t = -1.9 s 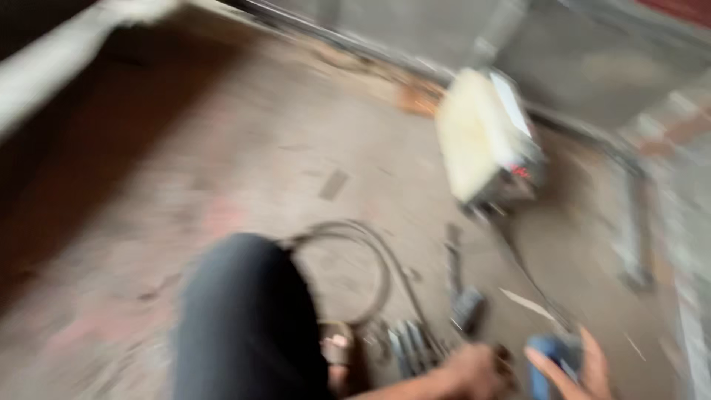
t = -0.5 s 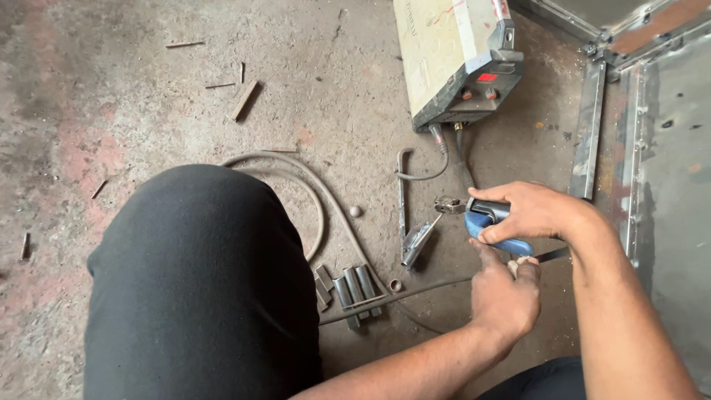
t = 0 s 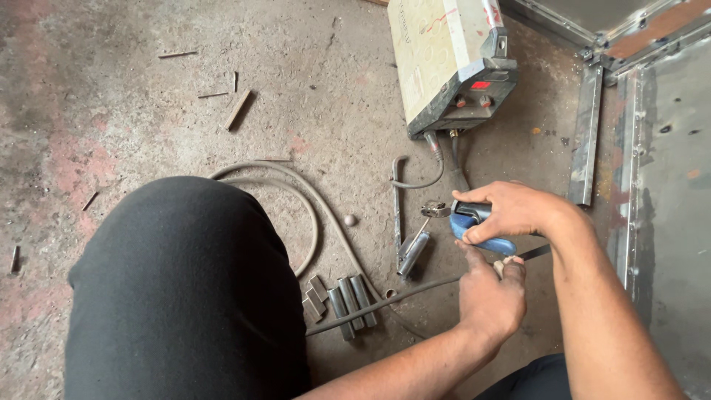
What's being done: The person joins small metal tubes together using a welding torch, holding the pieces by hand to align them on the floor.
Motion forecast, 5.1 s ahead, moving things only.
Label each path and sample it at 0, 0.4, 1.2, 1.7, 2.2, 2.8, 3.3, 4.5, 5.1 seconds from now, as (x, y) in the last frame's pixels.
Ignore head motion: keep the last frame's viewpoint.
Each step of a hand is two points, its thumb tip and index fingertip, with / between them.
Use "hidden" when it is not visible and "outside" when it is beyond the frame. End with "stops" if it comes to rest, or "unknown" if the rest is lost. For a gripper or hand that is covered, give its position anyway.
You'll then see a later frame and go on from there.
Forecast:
blue and black welding electrode holder: (472, 219) (472, 219) (463, 226) (458, 224) (459, 225) (458, 223) (457, 222) hidden (531, 256)
crumpled brown rag: (507, 264) (506, 265) (494, 270) (492, 268) hidden hidden hidden hidden hidden
left hand: (517, 262)/(453, 244) (517, 261)/(453, 243) (506, 265)/(443, 250) (500, 265)/(479, 264) (497, 261)/(473, 261) (492, 259)/(473, 261) (494, 263)/(460, 255) (506, 256)/(483, 251) outside
right hand: (468, 244)/(456, 196) (469, 243)/(455, 194) (461, 250)/(451, 207) (460, 249)/(449, 203) (462, 247)/(448, 202) (461, 249)/(446, 201) (461, 247)/(451, 200) (463, 251)/(446, 200) (499, 277)/(550, 223)

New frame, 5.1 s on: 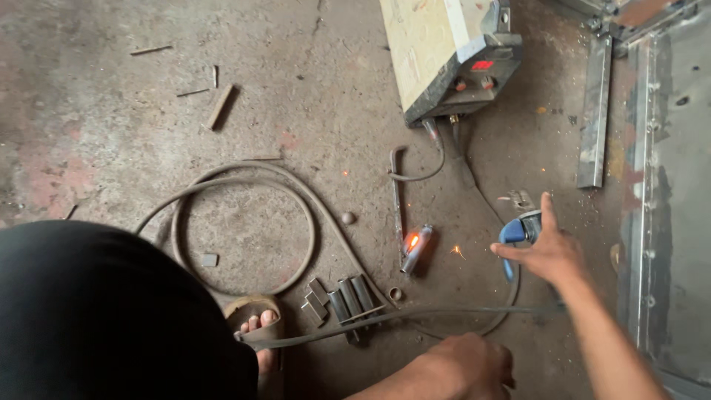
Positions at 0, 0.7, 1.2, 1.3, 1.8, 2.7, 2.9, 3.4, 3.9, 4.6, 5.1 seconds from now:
blue and black welding electrode holder: (524, 230) (514, 303) stops
metal tube with welded flat tab: (417, 249) (417, 249) (413, 245) (415, 244) (419, 251) (416, 249) (410, 253) (337, 149) (253, 69) hidden hidden
crumpled brown rag: hidden hidden (405, 267) (405, 267) (406, 270) (396, 261) (387, 259) (314, 135) (226, 83) (266, 124) (293, 143)
thin welding rod stub: (362, 314) (362, 314) (362, 314) (362, 314) (362, 314) (362, 314) (362, 314) (362, 314) (362, 314) (362, 314) (366, 337)
left hand: outside/(508, 382) (428, 341)/(413, 332) (416, 279)/(395, 268) (415, 275)/(394, 266) (409, 278)/(398, 271) (394, 260)/(385, 253) (385, 255)/(384, 246) (318, 146)/(314, 123) (215, 89)/(205, 58) (240, 129)/(257, 124) (261, 149)/(267, 148)
right hand: (494, 255)/(546, 194) (558, 254)/(591, 218) (632, 349)/(663, 289) (629, 353)/(658, 295) (592, 358)/(625, 293) (562, 364)/(572, 289) (557, 360)/(572, 289) (547, 346)/(557, 272) (527, 344)/(538, 269) (493, 343)/(499, 296) (383, 301)/(384, 286)

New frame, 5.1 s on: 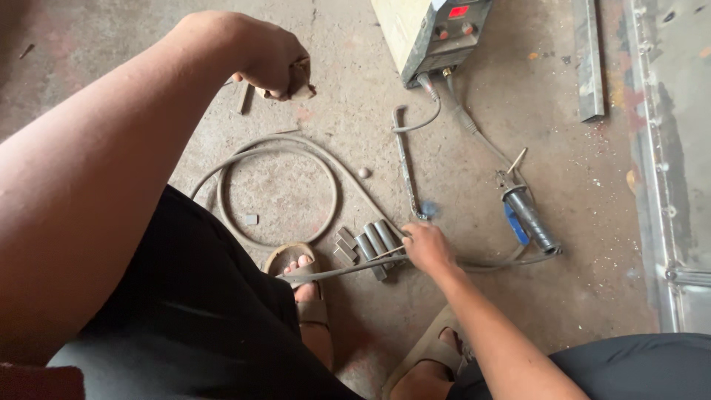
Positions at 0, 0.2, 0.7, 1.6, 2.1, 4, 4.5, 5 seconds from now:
short steel tube: (388, 236) (388, 236) (388, 237) (382, 220) (387, 191) (395, 186) stops
crumpled brown rag: (295, 84) (301, 85) (310, 80) (240, 32) (278, 28) hidden hidden (298, 62)
small metal ball: (364, 172) (364, 172) (364, 172) (364, 172) (364, 172) (429, 231) hidden hidden
thin welding rod stub: (387, 253) (380, 253) (361, 285) stops
left hand: (272, 92)/(277, 93) (289, 88)/(279, 92) (293, 82)/(299, 83) (234, 39)/(242, 44) (275, 25)/(274, 31) unknown
right hand: (405, 239)/(404, 228) (395, 249)/(396, 238) (391, 256)/(400, 244) (383, 237)/(393, 228) (403, 198)/(401, 183) (422, 237)/(423, 227) (410, 236)/(406, 231) (344, 261)/(344, 261)

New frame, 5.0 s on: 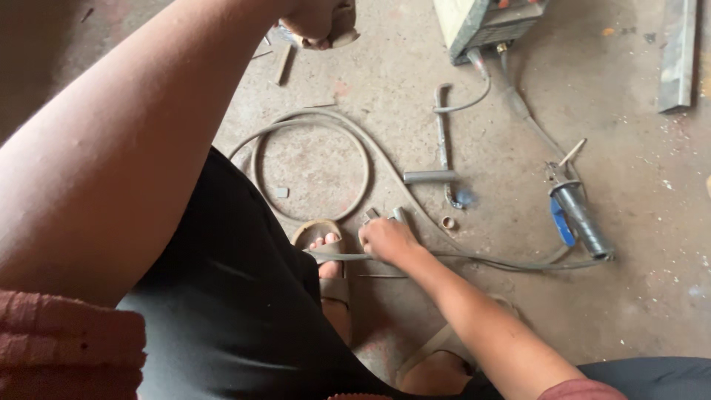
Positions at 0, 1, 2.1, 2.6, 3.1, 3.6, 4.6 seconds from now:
crumpled brown rag: (337, 30) (323, 18) (242, 7) (187, 83) (355, 92) hidden hidden
small flat metal strip: (372, 214) (372, 214) hidden hidden hidden (509, 231) (506, 198)
left hand: (300, 24)/(294, 24) (319, 28)/(318, 23) (240, 12)/(253, 13) (171, 85)/(196, 99) (360, 111)/(348, 99) (434, 165)/(436, 154) (420, 144)/(431, 133)
right hand: (368, 244)/(368, 244) (372, 262)/(371, 260) (352, 208)/(360, 206) (366, 207)/(369, 202) (500, 211)/(499, 209) (514, 212)/(511, 209) (508, 210)/(519, 202)

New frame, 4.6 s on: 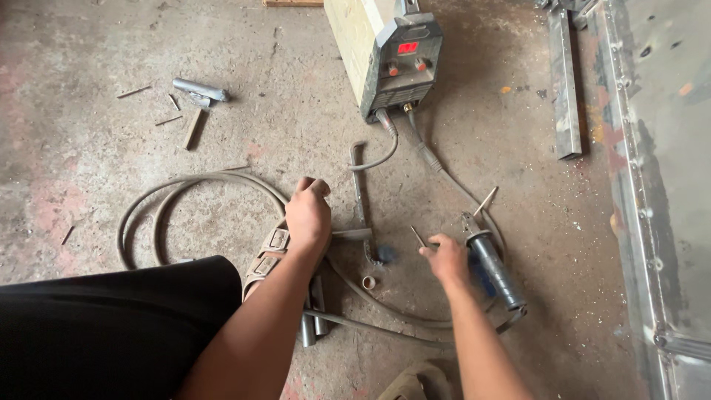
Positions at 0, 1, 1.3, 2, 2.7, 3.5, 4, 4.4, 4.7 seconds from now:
small flat metal strip: (419, 238) (371, 228) (369, 205) (366, 204) (367, 207) hidden hidden hidden hidden
left hand: (314, 196)/(325, 184) (376, 206)/(380, 200) (371, 183)/(377, 178) (370, 184)/(376, 179) (370, 186)/(376, 180) (378, 209)/(387, 199) (383, 217)/(389, 205) (385, 221)/(393, 214) (381, 217)/(387, 212)
right hand: (423, 250)/(432, 240) (378, 224)/(380, 222) (389, 231)/(390, 219) (369, 236)/(365, 222) (367, 236)/(366, 224) (367, 234)/(364, 228) (368, 235)/(366, 230) (365, 236)/(368, 225) (366, 237)/(367, 224)

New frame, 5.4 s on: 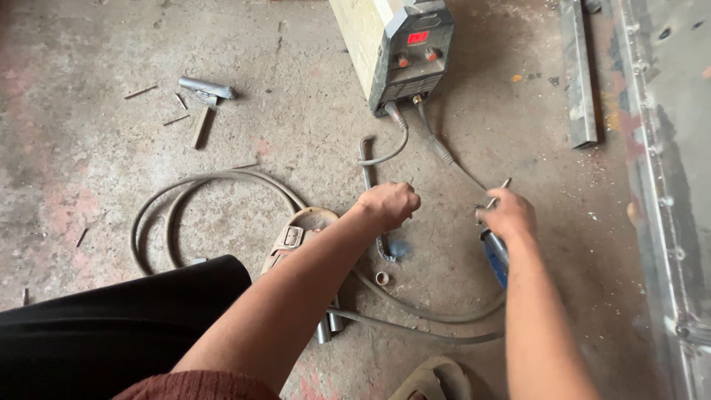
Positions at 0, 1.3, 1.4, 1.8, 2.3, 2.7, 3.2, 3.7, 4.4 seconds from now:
blue and black welding electrode holder: (497, 251) (429, 320) (428, 318) (429, 322) (429, 310) (427, 302) (428, 299) (427, 300) (423, 310)
right hand: (474, 213)/(483, 195) (446, 333)/(431, 268) (449, 340)/(429, 274) (448, 336)/(426, 273) (448, 329)/(431, 264) (454, 324)/(433, 264) (456, 315)/(435, 265) (456, 312)/(432, 263) (449, 335)/(425, 270)

